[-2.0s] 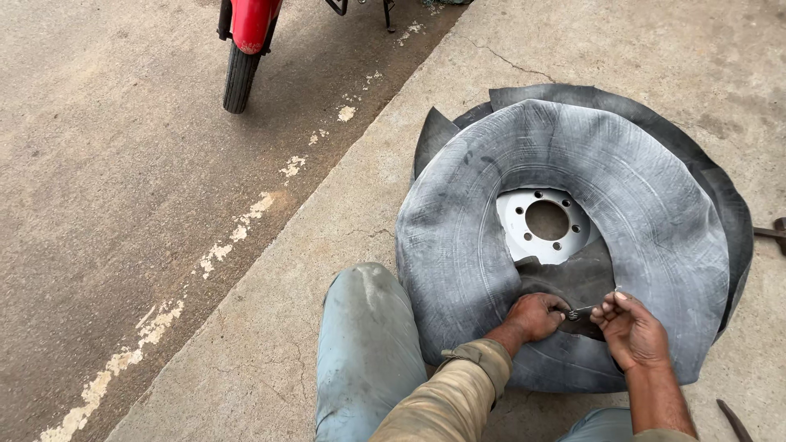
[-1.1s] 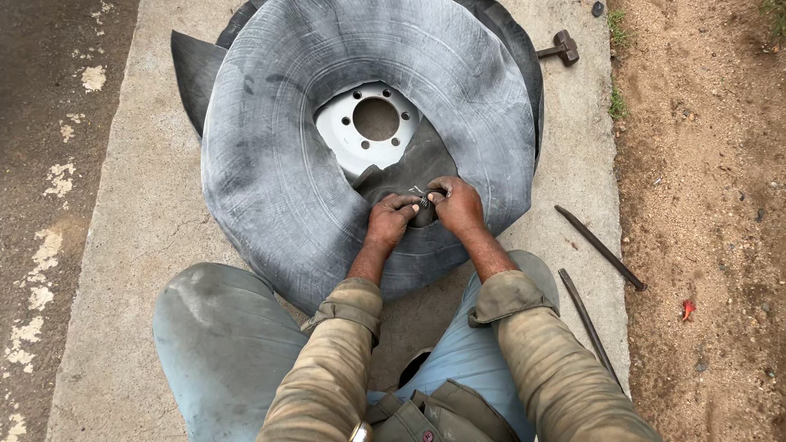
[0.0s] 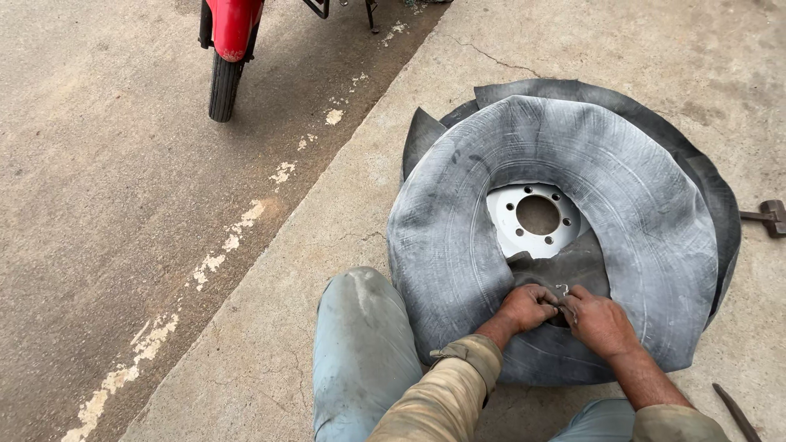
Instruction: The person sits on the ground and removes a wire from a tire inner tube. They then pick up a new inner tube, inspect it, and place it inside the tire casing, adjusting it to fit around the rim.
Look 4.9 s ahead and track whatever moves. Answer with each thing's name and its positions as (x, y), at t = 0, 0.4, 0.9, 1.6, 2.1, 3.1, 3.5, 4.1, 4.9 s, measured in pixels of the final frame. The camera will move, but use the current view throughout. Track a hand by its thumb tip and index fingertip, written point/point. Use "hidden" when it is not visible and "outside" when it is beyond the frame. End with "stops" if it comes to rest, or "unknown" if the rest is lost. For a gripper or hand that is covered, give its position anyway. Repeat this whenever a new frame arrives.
thin twisted metal wire: (562, 293) (558, 294) (555, 295) (551, 280) (553, 287) (560, 288) (556, 286) (556, 289) (555, 300)
left hand: (555, 311)/(553, 305) (555, 308)/(556, 301) (550, 309)/(552, 304) (550, 291)/(543, 289) (547, 287)/(538, 288) (561, 294)/(551, 288) (551, 301)/(547, 301) (548, 291)/(540, 284) (550, 332)/(537, 331)
right hand: (565, 311)/(570, 306) (566, 311)/(569, 307) (559, 307)/(567, 309) (565, 291)/(566, 285) stops

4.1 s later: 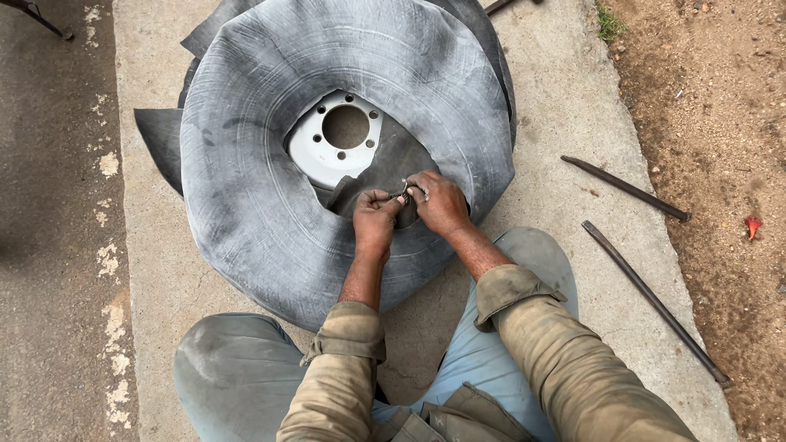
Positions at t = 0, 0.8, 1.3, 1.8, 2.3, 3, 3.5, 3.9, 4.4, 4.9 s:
thin twisted metal wire: (404, 189) (407, 204) (397, 196) (400, 202) (400, 199) (419, 194) (420, 191) (401, 185) (389, 180) (401, 184)
left hand: (400, 197)/(389, 197) (424, 235)/(414, 243) (378, 201)/(377, 188) (403, 216)/(394, 202) (408, 211)/(403, 203) (425, 209)/(412, 200) (422, 199)/(421, 195) (413, 194)/(408, 190) (401, 198)/(399, 191) (411, 196)/(405, 191)
right hand: (410, 190)/(411, 182) (413, 185)/(413, 181) (410, 190)/(415, 183) (409, 193)/(413, 186) (411, 191)/(414, 182) (423, 189)/(426, 181) (428, 182)/(430, 176) (416, 196)/(405, 189) (408, 195)/(406, 188) (415, 179)/(419, 179)

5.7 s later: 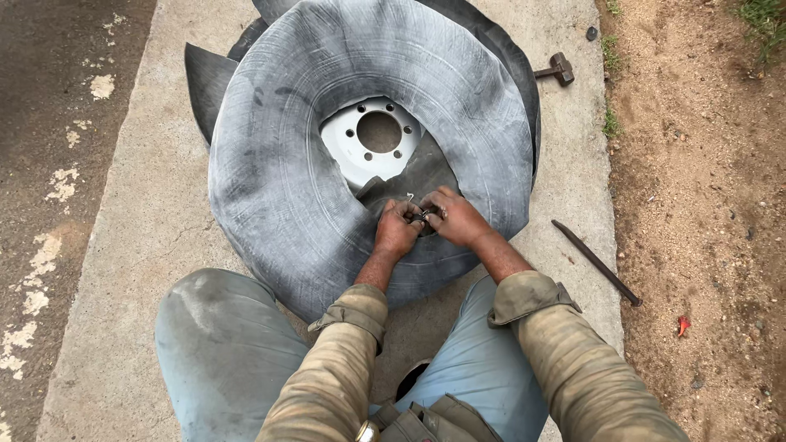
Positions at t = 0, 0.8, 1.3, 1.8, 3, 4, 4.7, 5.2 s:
thin twisted metal wire: (415, 209) (416, 208) (413, 206) (420, 228) (428, 209) (423, 211) stops
right hand: (430, 217)/(428, 206) (430, 217)/(430, 208) (429, 225)/(436, 221) (427, 234)/(430, 227) (435, 190)/(437, 197) (437, 217)/(440, 214) stops

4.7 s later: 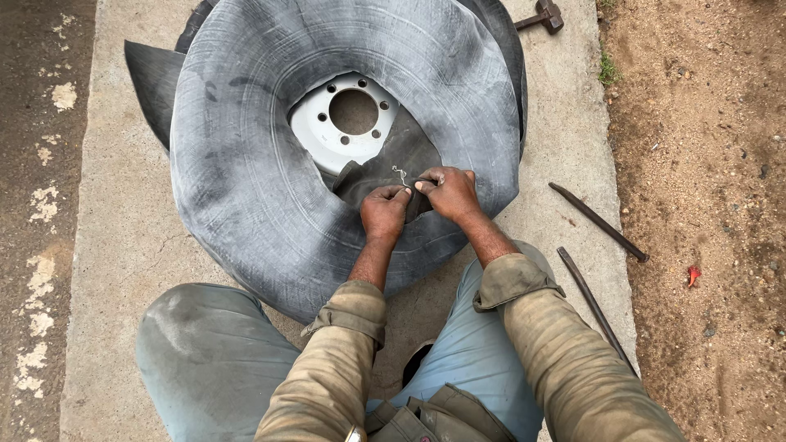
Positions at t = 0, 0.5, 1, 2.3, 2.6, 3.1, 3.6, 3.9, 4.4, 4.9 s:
thin twisted metal wire: (403, 179) (403, 175) (405, 176) (414, 195) (423, 220) (421, 225) (421, 222) (420, 222) (425, 185) (417, 206)
left hand: (406, 192)/(403, 192) (405, 191)/(403, 187) (405, 185)/(404, 185) (430, 233)/(403, 235) (389, 195)/(389, 183) (410, 202)/(400, 196) stops
right hand: (417, 185)/(421, 184) (419, 182)/(422, 179) (416, 181)/(421, 178) (419, 176)/(422, 175) (420, 179)/(423, 178) (416, 182)/(421, 179) (413, 192)/(410, 187) (411, 197)/(409, 193) (431, 135)/(436, 143) (423, 193)/(424, 178)

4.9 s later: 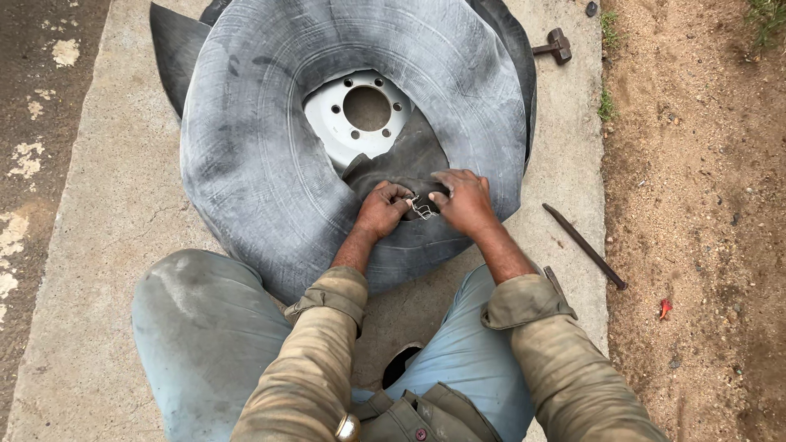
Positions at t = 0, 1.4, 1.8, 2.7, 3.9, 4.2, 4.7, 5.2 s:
thin twisted metal wire: (420, 207) (424, 198) (425, 200) (431, 202) (408, 223) (406, 222) (400, 203) (433, 185)
left hand: (410, 203)/(408, 199) (416, 180)/(403, 188) (418, 187)/(415, 189) (408, 235)/(394, 229) (407, 201)/(405, 191) stops
right hand: (429, 195)/(432, 180) (427, 186)/(430, 186) (427, 185)/(431, 183) (434, 181)/(437, 180) (421, 198)/(415, 189) (414, 199)/(415, 191) (415, 217)/(421, 200) (609, 68)/(582, 115)

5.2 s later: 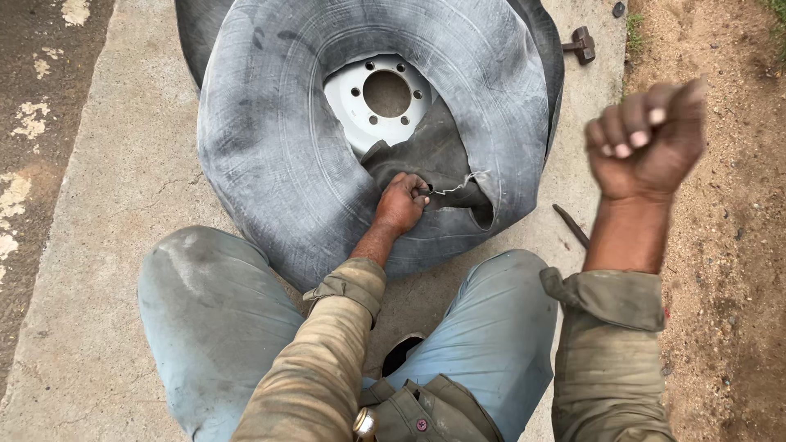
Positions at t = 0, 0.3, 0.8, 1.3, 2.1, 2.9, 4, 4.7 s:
thin twisted metal wire: (452, 188) (438, 200) (437, 195) (434, 197) (436, 204) (437, 201) (427, 207) (431, 202)
left hand: (424, 199)/(422, 191) (425, 199)/(421, 190) (425, 192)/(420, 184) (426, 185)/(419, 180) (431, 184)/(423, 177) (413, 178)/(411, 174) (417, 187)/(419, 185) (417, 213)/(403, 213)
right hand: (668, 86)/(629, 132) (460, 175)/(461, 160) (444, 183)/(445, 179) (439, 182)/(441, 178) (444, 182)/(446, 181) (446, 184)/(451, 182) (438, 187)/(441, 185) (439, 187)/(441, 187)

